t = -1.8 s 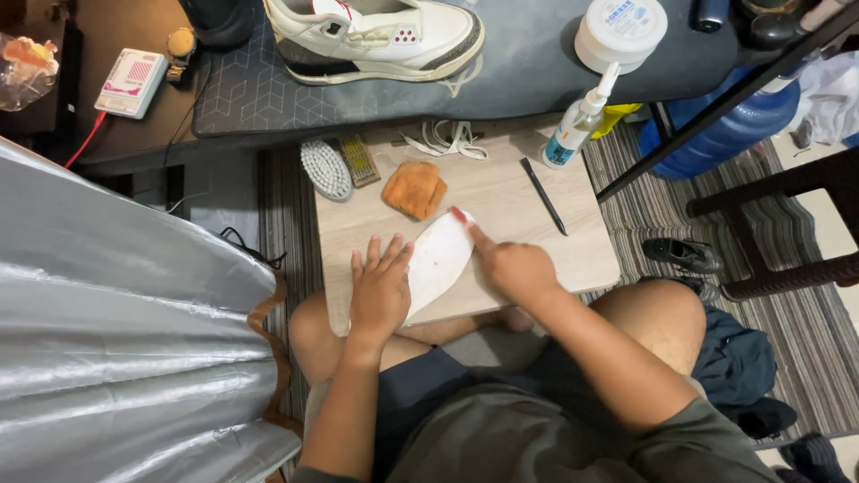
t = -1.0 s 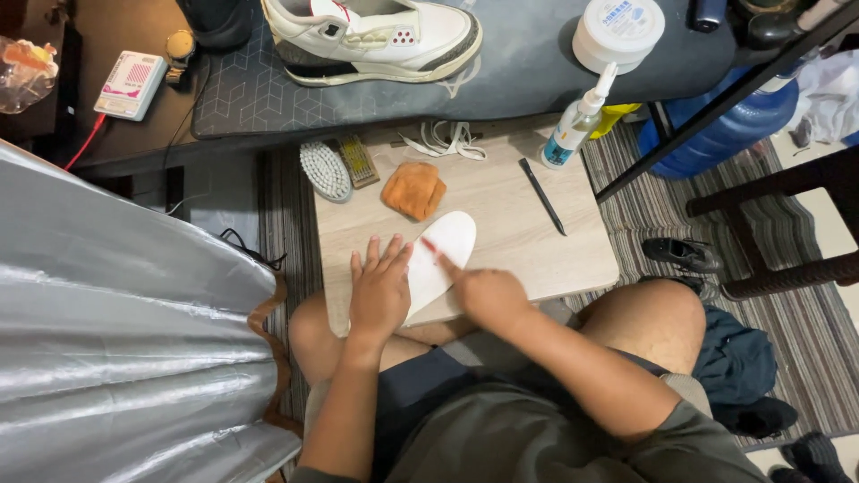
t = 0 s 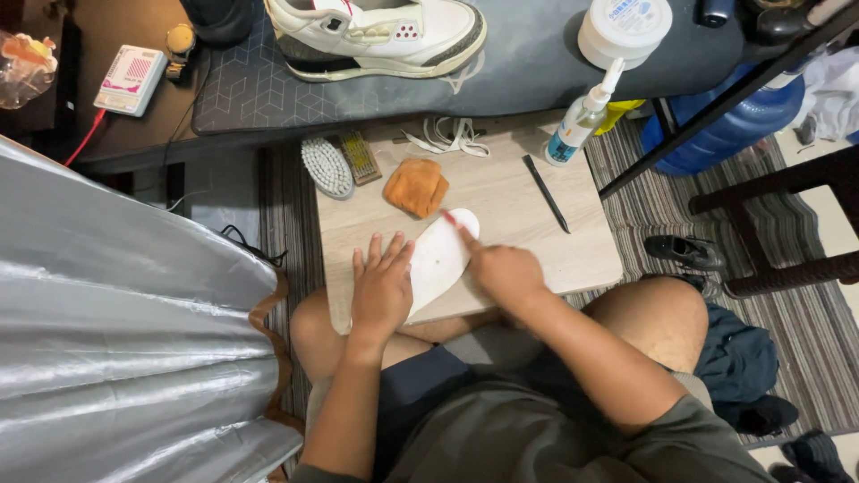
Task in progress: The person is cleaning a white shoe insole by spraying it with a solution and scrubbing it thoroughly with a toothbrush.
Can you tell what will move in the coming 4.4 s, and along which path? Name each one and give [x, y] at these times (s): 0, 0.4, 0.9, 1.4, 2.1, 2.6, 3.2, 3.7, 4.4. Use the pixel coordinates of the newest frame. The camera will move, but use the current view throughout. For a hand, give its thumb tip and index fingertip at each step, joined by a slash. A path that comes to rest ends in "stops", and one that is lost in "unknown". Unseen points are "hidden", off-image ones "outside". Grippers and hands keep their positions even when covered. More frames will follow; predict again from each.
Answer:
white shoe insole: [427, 266] [425, 269] [428, 266] [429, 266] [430, 263] [442, 257] stops
red toothbrush: [454, 223] [426, 244] [459, 220] [470, 202] [479, 226] [481, 231] [474, 225] [468, 242] [461, 228]
left hand: [406, 269]/[411, 244] [406, 268]/[411, 244] [407, 268]/[412, 244] [408, 268]/[412, 243] [408, 266]/[409, 239] [463, 266]/[452, 231] stops
right hand: [479, 263]/[462, 229] [457, 284]/[438, 248] [478, 261]/[468, 228] [484, 241]/[480, 208] [494, 276]/[492, 233] [498, 280]/[495, 239] [494, 269]/[487, 231] [490, 293]/[479, 251] [477, 277]/[471, 232]

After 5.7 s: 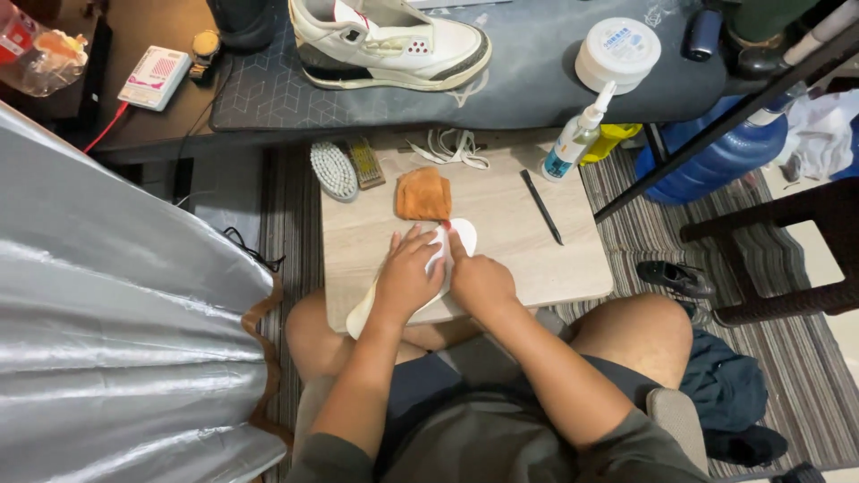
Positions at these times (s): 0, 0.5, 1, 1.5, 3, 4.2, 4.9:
red toothbrush: [448, 229] [453, 242] [449, 254] [452, 263] [436, 248] [459, 223] [442, 279]
left hand: [444, 262]/[441, 248] [438, 261]/[438, 252] [436, 260]/[437, 252] [436, 259]/[437, 251] [428, 268]/[426, 259] [420, 275]/[420, 261] [422, 276]/[420, 262]
right hand: [460, 271]/[457, 232] [469, 289]/[466, 248] [465, 302]/[460, 261] [473, 317]/[464, 272] [458, 290]/[447, 257] [481, 253]/[465, 223] [473, 320]/[452, 291]

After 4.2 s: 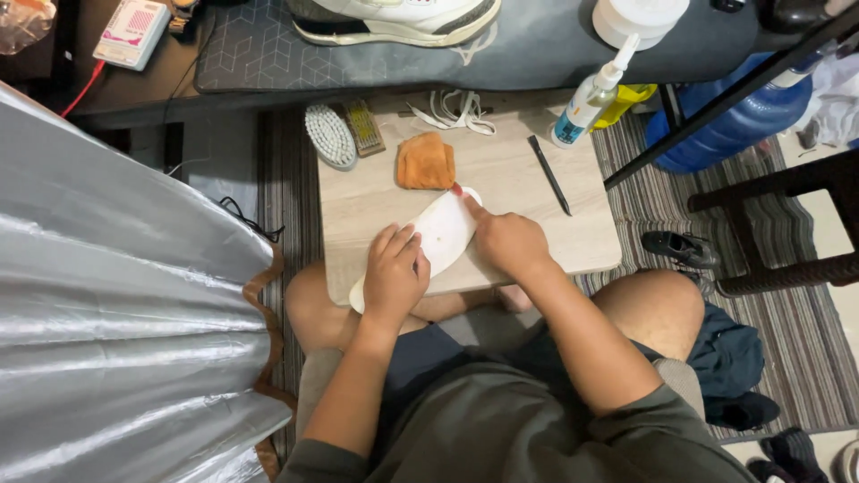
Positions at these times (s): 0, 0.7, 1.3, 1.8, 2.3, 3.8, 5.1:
red toothbrush: [462, 195] [442, 254] [459, 268] [464, 259] [469, 271] [467, 282] [495, 249]
left hand: [420, 250]/[420, 235] [422, 251]/[420, 236] [421, 251]/[420, 234] [452, 305]/[420, 237] [452, 283]/[445, 252] [451, 276]/[441, 254] [452, 268]/[438, 253]
right hand: [484, 227]/[468, 196] [474, 297]/[453, 267] [484, 316]/[467, 275] [489, 298]/[475, 267] [490, 307]/[480, 295] [490, 324]/[473, 292] [514, 290]/[500, 261]

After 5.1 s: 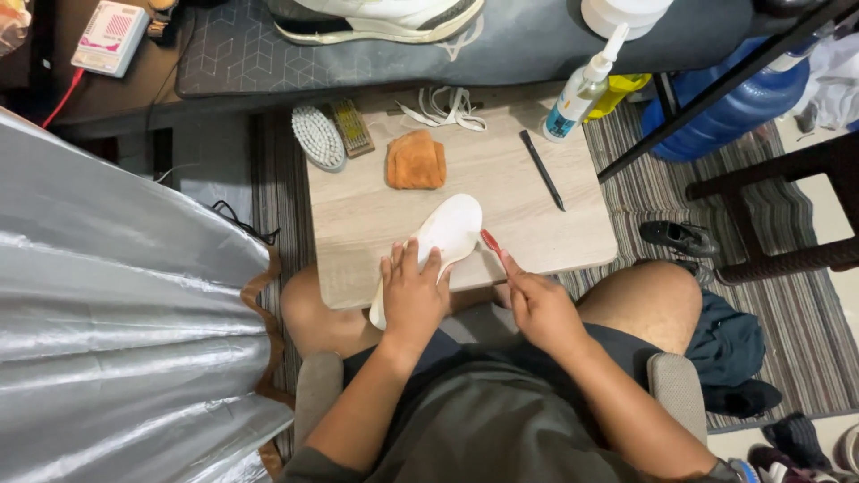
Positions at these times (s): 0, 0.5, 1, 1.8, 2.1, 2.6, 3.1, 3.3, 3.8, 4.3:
red toothbrush: [494, 246] [486, 249] [478, 253] [480, 262] [485, 252] [482, 255] [483, 254] [465, 278] [469, 270] [467, 241]
left hand: [451, 265]/[436, 250] [452, 267]/[438, 251] [453, 269]/[440, 253] [453, 274]/[441, 249] [464, 278]/[440, 248] stops
right hand: [513, 287]/[499, 258] [508, 292]/[492, 262] [502, 298]/[489, 284] [506, 302]/[491, 271] [510, 296]/[498, 261] [510, 299]/[491, 264] [507, 301]/[490, 265] [496, 317]/[476, 287] [497, 309]/[477, 276] [486, 296]/[473, 244]

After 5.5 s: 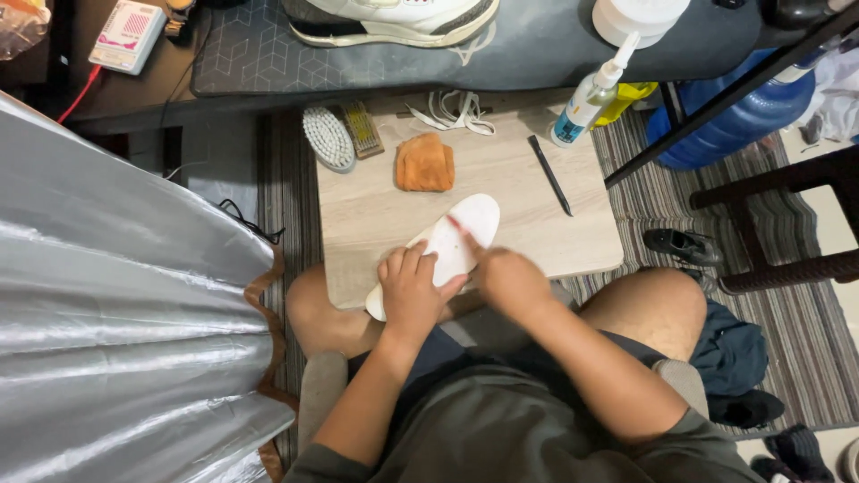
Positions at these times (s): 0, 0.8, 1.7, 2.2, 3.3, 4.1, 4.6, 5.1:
red toothbrush: [459, 227] [481, 208] [478, 207] [442, 226] [452, 229] [469, 272] [486, 207] [502, 232]
left hand: [471, 277]/[437, 255] [471, 280]/[437, 259] [473, 277]/[440, 258] [456, 291]/[441, 258] [470, 278]/[436, 260] stops
right hand: [487, 269]/[468, 235] [504, 251]/[492, 217] [501, 250]/[490, 215] [458, 282]/[455, 238] [484, 266]/[464, 232] [501, 315]/[484, 281] [508, 254]/[499, 213] [501, 293]/[513, 242]

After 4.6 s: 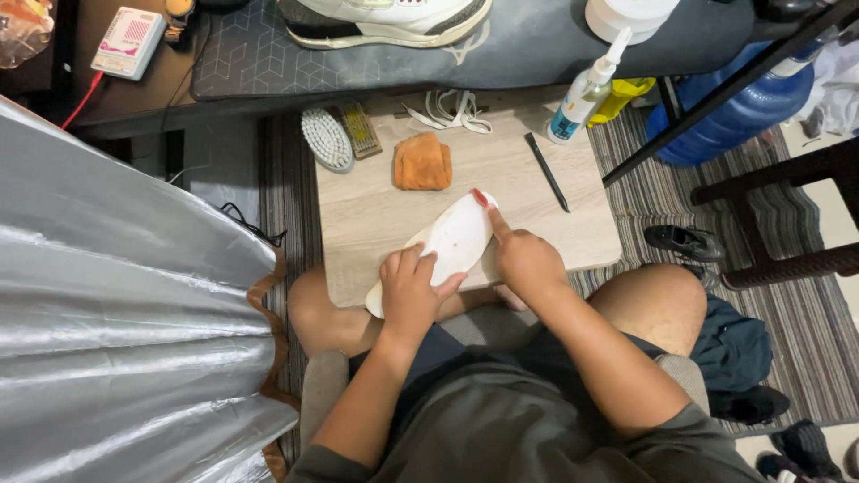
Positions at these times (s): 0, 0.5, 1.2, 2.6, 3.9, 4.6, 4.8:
red toothbrush: [483, 203] [500, 227] [481, 225] [447, 227] [471, 247] [447, 237] [466, 250]
right hand: [506, 249]/[496, 208] [500, 289]/[511, 238] [500, 286]/[491, 232] [479, 271]/[461, 234] [503, 294]/[485, 250] [475, 278]/[458, 240] [494, 295]/[481, 253]

